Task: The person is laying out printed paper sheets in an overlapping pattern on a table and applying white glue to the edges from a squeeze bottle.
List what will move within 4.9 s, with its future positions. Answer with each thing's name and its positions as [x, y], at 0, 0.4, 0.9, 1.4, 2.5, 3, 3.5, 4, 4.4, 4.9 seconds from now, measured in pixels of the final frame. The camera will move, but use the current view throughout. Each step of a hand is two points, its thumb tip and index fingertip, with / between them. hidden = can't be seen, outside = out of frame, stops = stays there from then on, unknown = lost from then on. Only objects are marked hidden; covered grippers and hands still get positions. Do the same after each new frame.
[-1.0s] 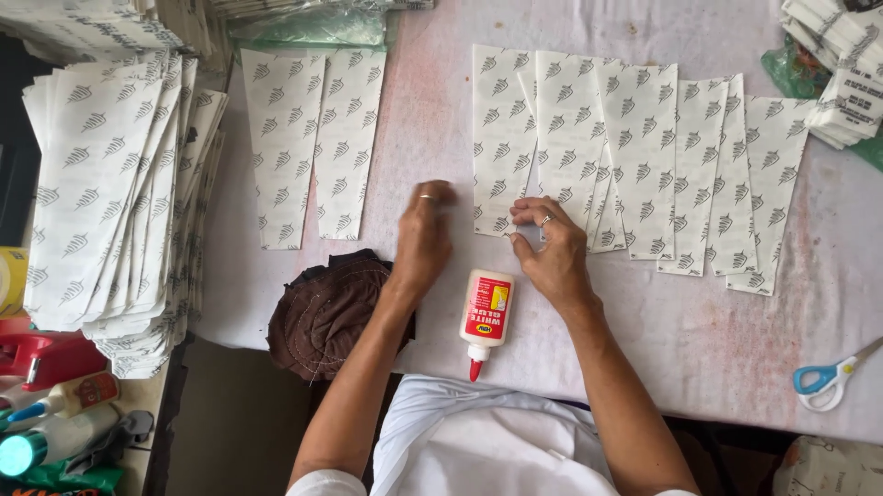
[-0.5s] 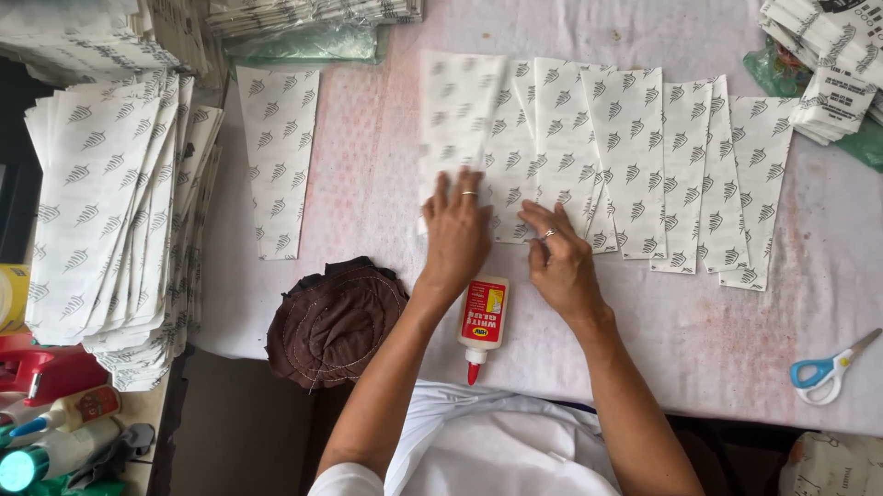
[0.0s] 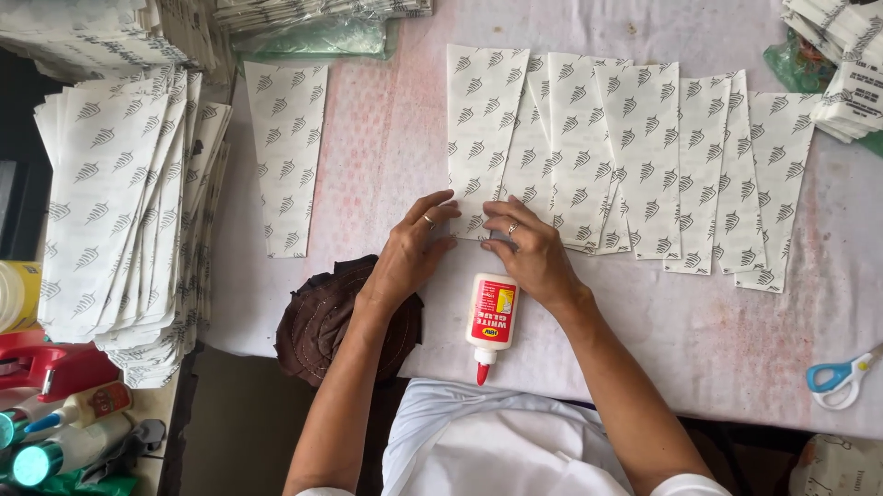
tapered printed paper sheet: [481, 139] [479, 136] [480, 136] [480, 137] [475, 138] [543, 138] [558, 136] stops
tapered printed paper sheet: [287, 157] [287, 157] [287, 157] [287, 157] [287, 157] [446, 138] [475, 138] [486, 138] stops
left hand: [451, 239]/[460, 216] [454, 232]/[452, 234] [455, 224]/[449, 230] [467, 227]/[449, 200] [361, 218]/[375, 184] [491, 206]/[468, 166] [431, 243]/[446, 212] [456, 238]/[457, 232] [457, 230]/[453, 235] [456, 227]/[450, 228]
right hand: [487, 240]/[484, 226] [485, 237]/[487, 233] [484, 229]/[491, 233] [483, 228]/[491, 231] [485, 229]/[484, 217] [525, 234]/[526, 202] [465, 248]/[460, 226] [487, 243]/[486, 232] [488, 235]/[490, 234] [485, 231]/[491, 229]

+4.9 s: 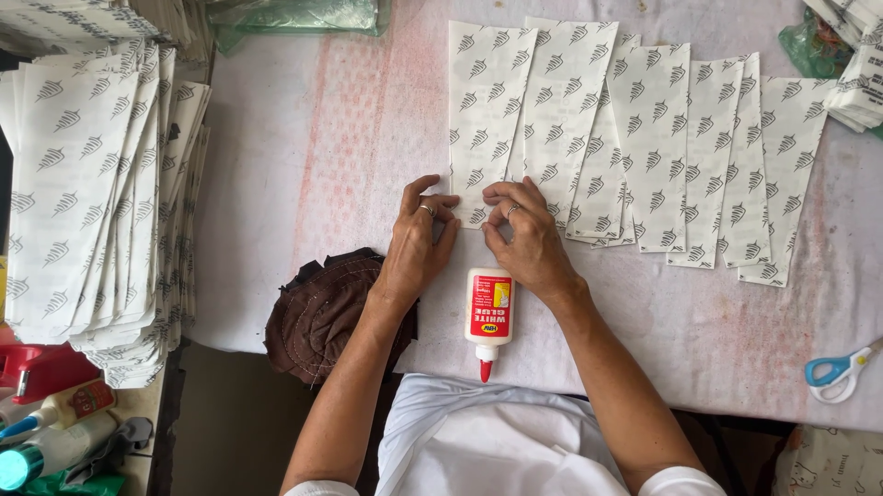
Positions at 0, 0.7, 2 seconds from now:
left hand: [454, 220]/[447, 221] [456, 223]/[439, 197] [338, 326]/[320, 303]
right hand: [484, 223]/[490, 222] [487, 226]/[490, 217] [377, 326]/[369, 289]

